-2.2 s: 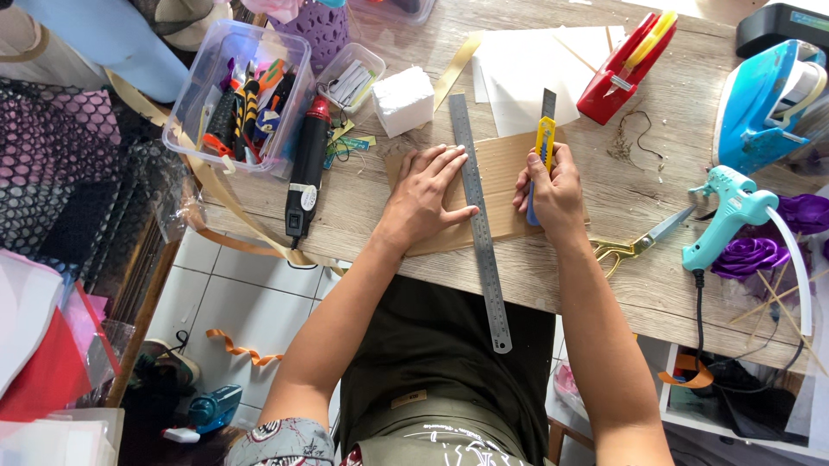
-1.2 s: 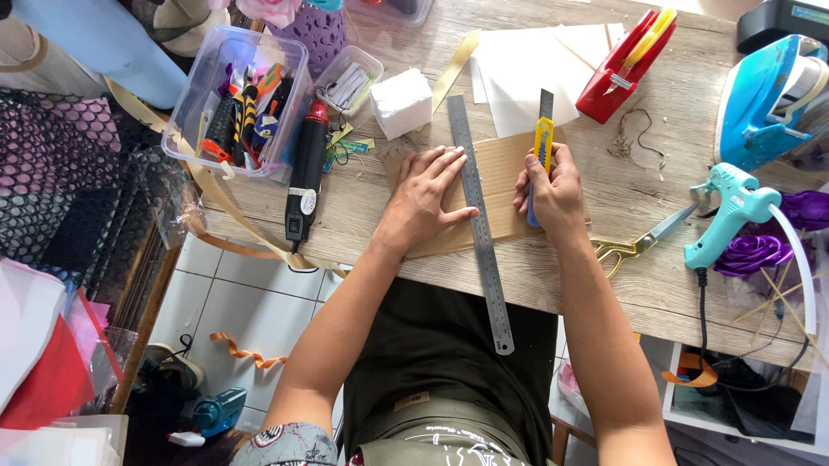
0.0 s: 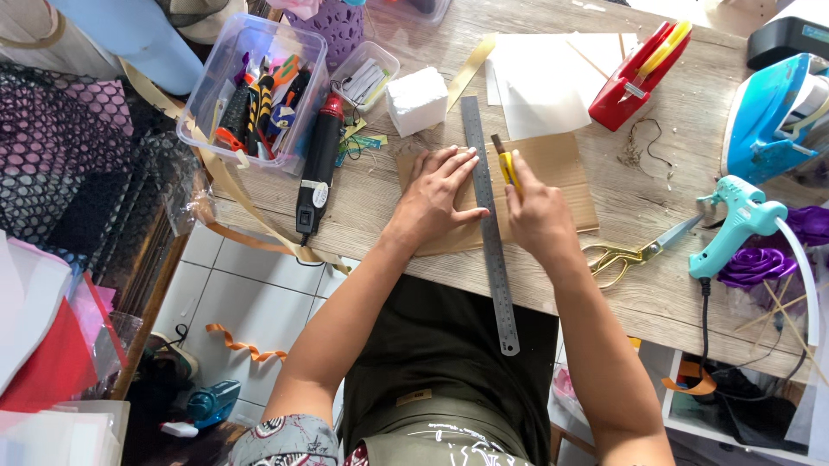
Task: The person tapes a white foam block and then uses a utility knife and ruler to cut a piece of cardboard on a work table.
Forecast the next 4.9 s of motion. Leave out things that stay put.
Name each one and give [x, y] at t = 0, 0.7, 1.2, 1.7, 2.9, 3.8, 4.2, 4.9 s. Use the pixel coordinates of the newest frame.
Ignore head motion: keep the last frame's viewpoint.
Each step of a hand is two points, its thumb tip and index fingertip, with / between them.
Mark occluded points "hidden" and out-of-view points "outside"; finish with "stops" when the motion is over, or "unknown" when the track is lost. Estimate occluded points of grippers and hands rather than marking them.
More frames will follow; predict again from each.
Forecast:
yellow utility knife: [510, 175] [497, 197] [508, 269] [582, 223] [572, 191] [569, 190] [562, 186] [521, 186]
steel ruler: [490, 225] [489, 223] [486, 226] [461, 228] [506, 225] stops
brown cardboard piece: [495, 192] [493, 192] [493, 194] [485, 196] [467, 191] stops
left hand: [484, 216]/[478, 159] [483, 214]/[476, 157] [482, 215]/[475, 160] [459, 217]/[451, 162] [502, 218]/[505, 157] stops
right hand: [510, 188]/[511, 153] [500, 214]/[501, 183] [518, 290]/[517, 255] [565, 241]/[579, 218] [562, 198]/[565, 198] [562, 196]/[567, 196] [554, 190]/[561, 188] [522, 200]/[527, 174]

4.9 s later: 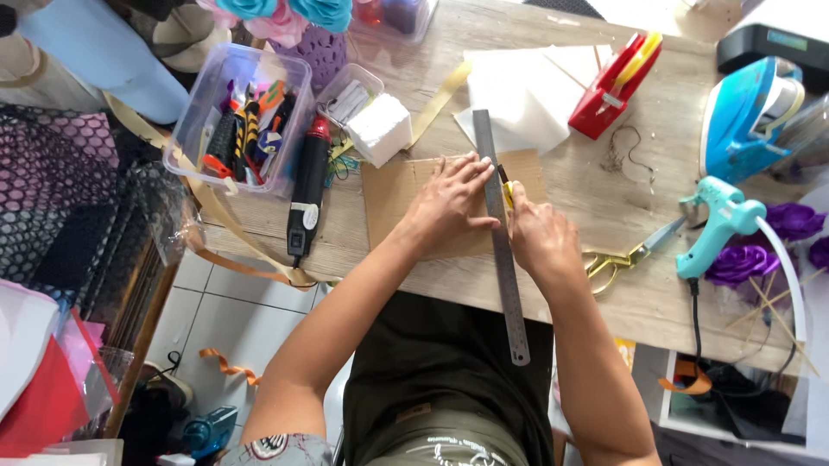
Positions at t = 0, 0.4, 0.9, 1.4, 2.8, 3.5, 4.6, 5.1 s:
yellow utility knife: [510, 198] [520, 273] [580, 249] [586, 220] [589, 225] [577, 221] [534, 220] [538, 292]
steel ruler: [500, 237] [498, 237] [489, 241] [533, 245] [521, 250] stops
brown cardboard piece: [455, 206] [457, 205] [452, 207] [455, 209] [440, 214] stops
left hand: [497, 227]/[494, 168] [496, 229]/[491, 169] [490, 233]/[485, 175] [532, 236]/[527, 177] [516, 242]/[516, 181] stops
right hand: [512, 212]/[515, 186] [527, 295]/[531, 260] [570, 263]/[581, 226] [584, 224]/[590, 201] [592, 229]/[599, 207] [576, 229]/[585, 202] [538, 238]/[539, 212] [541, 314]/[548, 281]

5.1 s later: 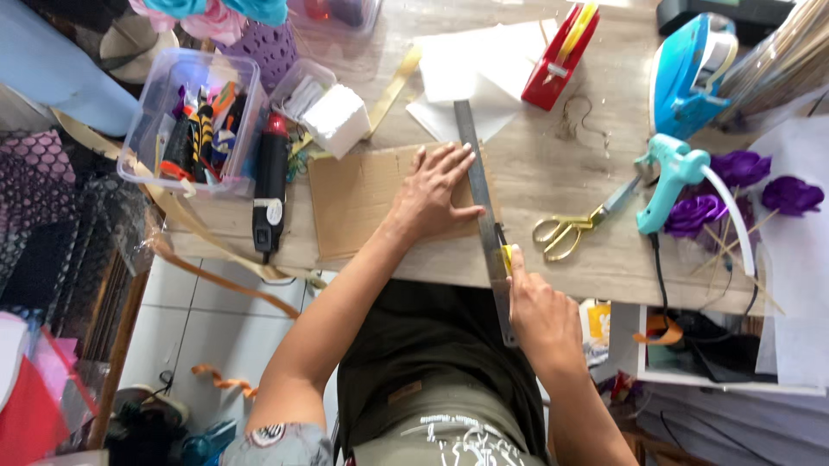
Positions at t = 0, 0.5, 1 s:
yellow utility knife: [508, 261] [559, 191] [550, 188]
steel ruler: [486, 223] [485, 222] [484, 202]
left hand: [483, 214]/[475, 156] [472, 198]/[464, 157] [408, 187]/[390, 153]
right hand: [512, 282]/[518, 251] [549, 206]/[561, 182] [489, 243]/[499, 207]

